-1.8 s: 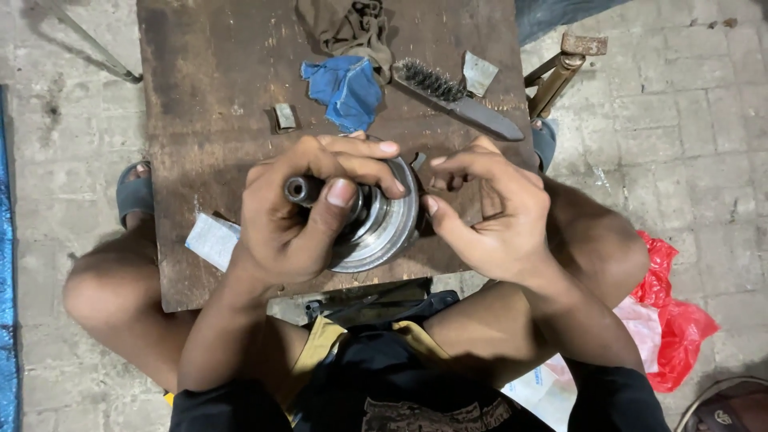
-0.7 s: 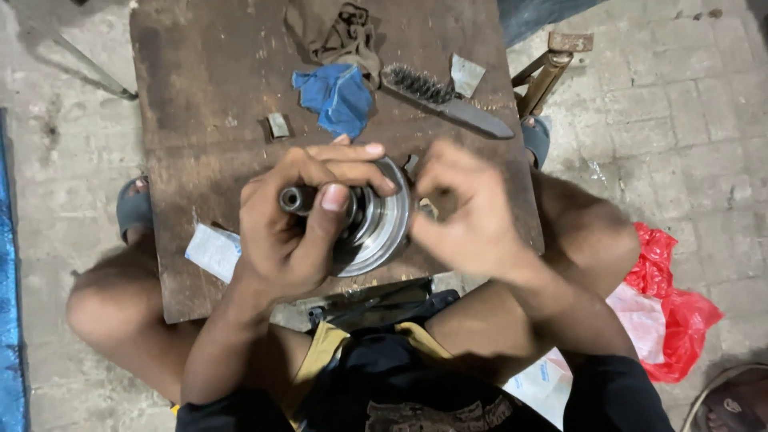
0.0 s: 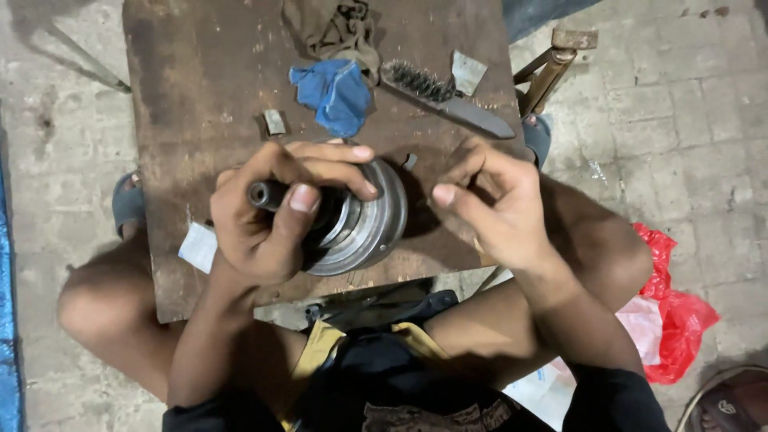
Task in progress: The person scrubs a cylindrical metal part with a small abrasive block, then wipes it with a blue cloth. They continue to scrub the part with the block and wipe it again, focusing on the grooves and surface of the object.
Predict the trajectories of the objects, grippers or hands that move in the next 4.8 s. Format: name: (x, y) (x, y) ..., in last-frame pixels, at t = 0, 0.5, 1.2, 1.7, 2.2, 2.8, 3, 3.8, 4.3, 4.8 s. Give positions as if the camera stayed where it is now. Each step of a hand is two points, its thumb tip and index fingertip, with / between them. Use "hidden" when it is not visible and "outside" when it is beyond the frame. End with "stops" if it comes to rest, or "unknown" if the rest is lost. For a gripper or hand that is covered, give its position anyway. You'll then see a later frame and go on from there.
cylindrical metal crankshaft part with bearing: (342, 216) (341, 219) (344, 221) (357, 231) (347, 234) (345, 226) (341, 226) (335, 220) (331, 189) (320, 199)
blue cloth: (332, 94) (332, 94) (332, 94) (332, 94) (332, 94) (332, 94) (332, 94) (322, 86) (382, 190) (380, 201)
left hand: (315, 187)/(305, 201) (326, 207)/(307, 219) (328, 221)/(309, 232) (342, 239)/(323, 253) (339, 245)/(319, 258) (326, 226)/(300, 240) (322, 218)/(310, 235) (304, 189)/(309, 201) (293, 146)/(309, 162) (286, 165)/(295, 176)
right hand: (441, 193)/(452, 191) (412, 210)/(421, 200) (413, 198)/(431, 194) (402, 170)/(411, 170) (418, 211)/(431, 211) (412, 195)/(418, 192) (404, 181)/(403, 179) (349, 99)/(343, 92) (396, 226)/(396, 192) (394, 237)/(405, 238)

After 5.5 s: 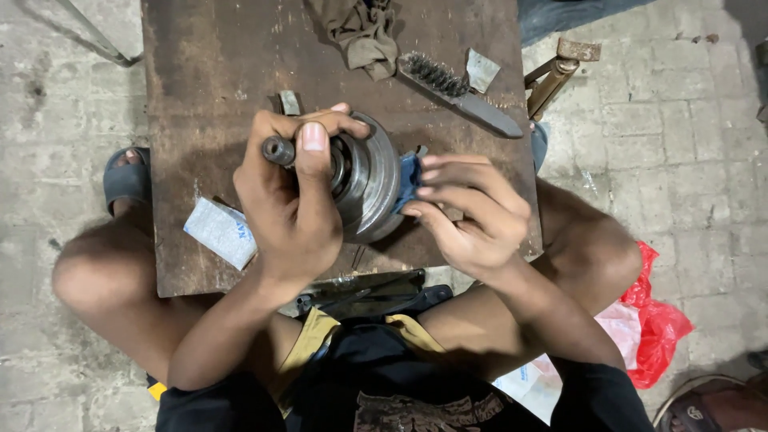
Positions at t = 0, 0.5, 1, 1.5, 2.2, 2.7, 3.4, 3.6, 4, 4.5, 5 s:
cylindrical metal crankshaft part with bearing: (350, 176) (354, 177) (351, 175) (350, 169) (364, 181) (361, 172) (380, 173) (390, 180) (388, 181) (385, 182) (375, 166)
blue cloth: (408, 180) (422, 188) (408, 207) (394, 198) (377, 256) (483, 200) (527, 160) (528, 139) (525, 228) (527, 176) (499, 148)
left hand: (316, 136)/(319, 144) (323, 136)/(326, 148) (316, 136)/(318, 142) (321, 138)/(315, 137) (324, 162)/(316, 150) (337, 167)/(313, 134) (386, 211)/(345, 141) (397, 222)/(354, 153) (398, 224)/(359, 154) (396, 225)/(359, 155) (381, 202)/(334, 130)
right hand: (402, 206)/(422, 196) (449, 198)/(453, 183) (387, 242)/(389, 242) (396, 194)/(404, 183) (324, 293)/(318, 297) (516, 186)/(508, 177) (523, 162)/(556, 150) (515, 148)/(555, 105) (536, 233)/(518, 187) (573, 161)/(577, 138) (490, 156)/(521, 143)

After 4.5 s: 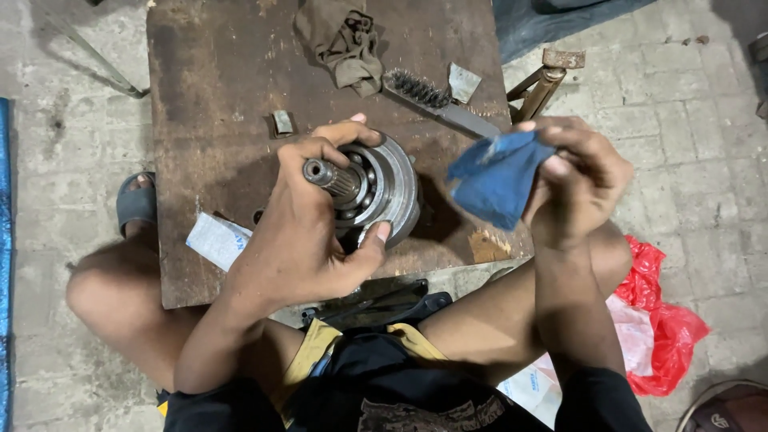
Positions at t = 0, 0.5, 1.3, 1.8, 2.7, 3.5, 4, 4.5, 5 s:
cylindrical metal crankshaft part with bearing: (365, 190) (354, 175) (348, 176) (346, 179) (358, 195) (385, 207) (368, 192) (372, 190) (380, 189)
blue cloth: (497, 178) (461, 152) (405, 177) (405, 185) (415, 172) (438, 195) (432, 185) (395, 136) (437, 167)
left hand: (379, 230)/(338, 166) (363, 209)/(314, 144) (370, 203)/(315, 143) (383, 236)/(312, 139) (386, 244)/(353, 137) (411, 251)/(351, 139) (402, 242)/(359, 121) (403, 240)/(334, 129) (413, 239)/(363, 131)
right hand: (549, 163)/(549, 141) (467, 162)/(493, 147) (414, 216)/(402, 205) (415, 191)/(413, 182) (431, 206)/(421, 200) (445, 223)/(480, 223) (434, 199)/(426, 175) (403, 144)/(389, 132) (435, 176)/(431, 167)

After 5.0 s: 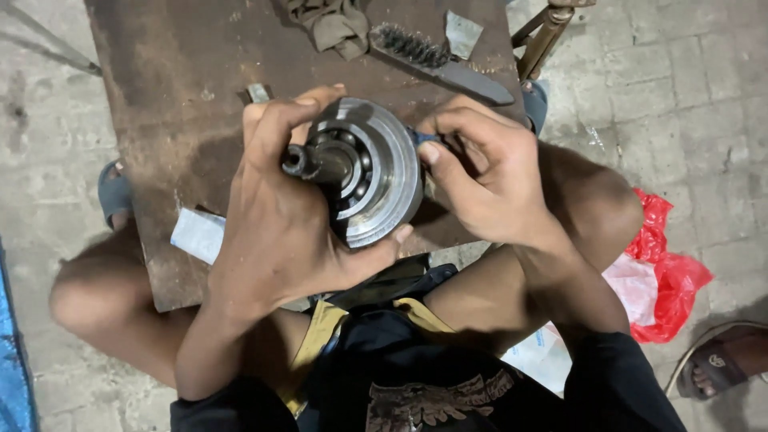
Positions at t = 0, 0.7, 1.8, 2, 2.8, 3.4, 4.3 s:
cylindrical metal crankshaft part with bearing: (360, 172) (348, 165) (308, 146) (314, 148) (338, 165) (359, 185) (399, 195)
blue cloth: (425, 140) (414, 194) (464, 200) (482, 116) (433, 176) (398, 220) (546, 93)
left hand: (402, 224)/(335, 104) (335, 168)/(311, 108) (269, 124)/(237, 81) (277, 130)/(242, 83) (326, 164)/(328, 145) (363, 193)/(340, 160) (410, 208)/(401, 166)
right hand: (424, 151)/(418, 140) (414, 205)/(412, 189) (490, 155)/(479, 140) (527, 112)/(518, 87) (353, 239)/(345, 252) (410, 264)/(397, 255) (605, 64)/(592, 65)

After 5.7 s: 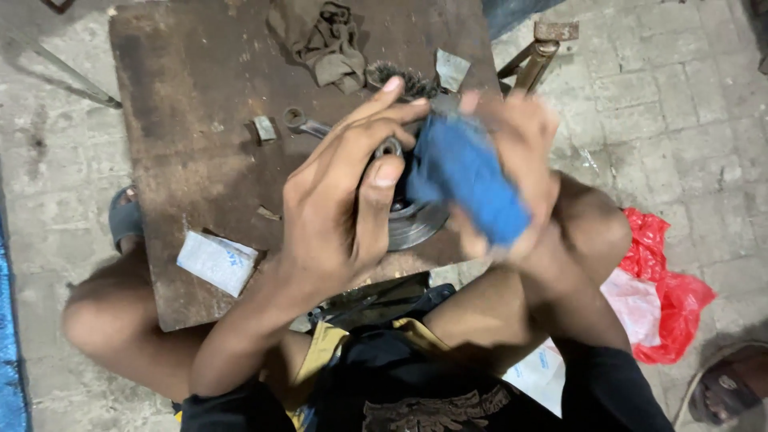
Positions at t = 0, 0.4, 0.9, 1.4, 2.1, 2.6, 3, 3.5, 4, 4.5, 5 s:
cylindrical metal crankshaft part with bearing: (402, 192) (418, 172) (425, 178) (408, 159) (406, 179) (413, 177) (399, 183) (412, 170) (379, 163) (385, 173) (389, 179)
blue cloth: (468, 178) (461, 261) (484, 152) (447, 202) (503, 103) (434, 102) (415, 113) stops
small grey abrasive block: hidden hidden hidden hidden hidden hidden hidden hidden (476, 146) (425, 135) (439, 148)
left hand: (399, 163)/(409, 138) (419, 179)/(424, 142) (421, 144)/(434, 126) (400, 134)/(403, 122) (400, 160)/(409, 145) (409, 155)/(408, 123) (407, 182)/(391, 131) (402, 164)/(421, 99) (387, 168)/(376, 101) (401, 175)/(375, 124) (416, 191)/(389, 145)
right hand: (451, 216)/(456, 124) (414, 288)/(419, 225) (462, 162)/(461, 148) (424, 254)/(425, 242) (506, 77)/(512, 89) (499, 165)/(483, 158) (430, 216)/(413, 203) (478, 162)/(470, 158) (477, 142)/(484, 114) (427, 147)/(438, 144) (442, 151)/(476, 170)

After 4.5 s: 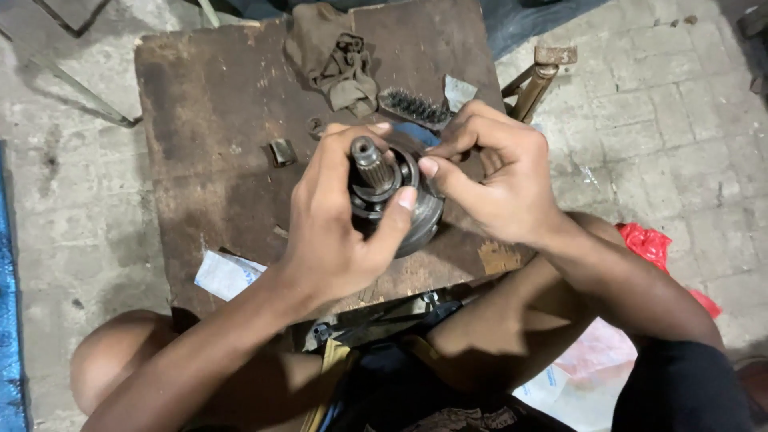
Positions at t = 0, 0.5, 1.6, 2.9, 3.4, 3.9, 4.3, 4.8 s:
cylindrical metal crankshaft part with bearing: (390, 192) (395, 197) (406, 198) (414, 205) (412, 211) (411, 225) stops
small grey abrasive block: (426, 156) (441, 168) (455, 174) (462, 177) (463, 175) (461, 185) hidden hidden
left hand: (405, 194)/(380, 145) (421, 208)/(396, 165) (434, 207)/(411, 155) (426, 232)/(426, 173) (425, 238)/(436, 183) (428, 219)/(437, 202) (428, 227)/(428, 210) (419, 224)/(429, 195)
right hand: (427, 167)/(437, 164) (442, 171)/(475, 188) (460, 185)/(493, 201) (472, 185)/(504, 206) (471, 183)/(504, 201) (470, 193)/(487, 203) (448, 235)/(484, 245) (452, 223)/(484, 232)

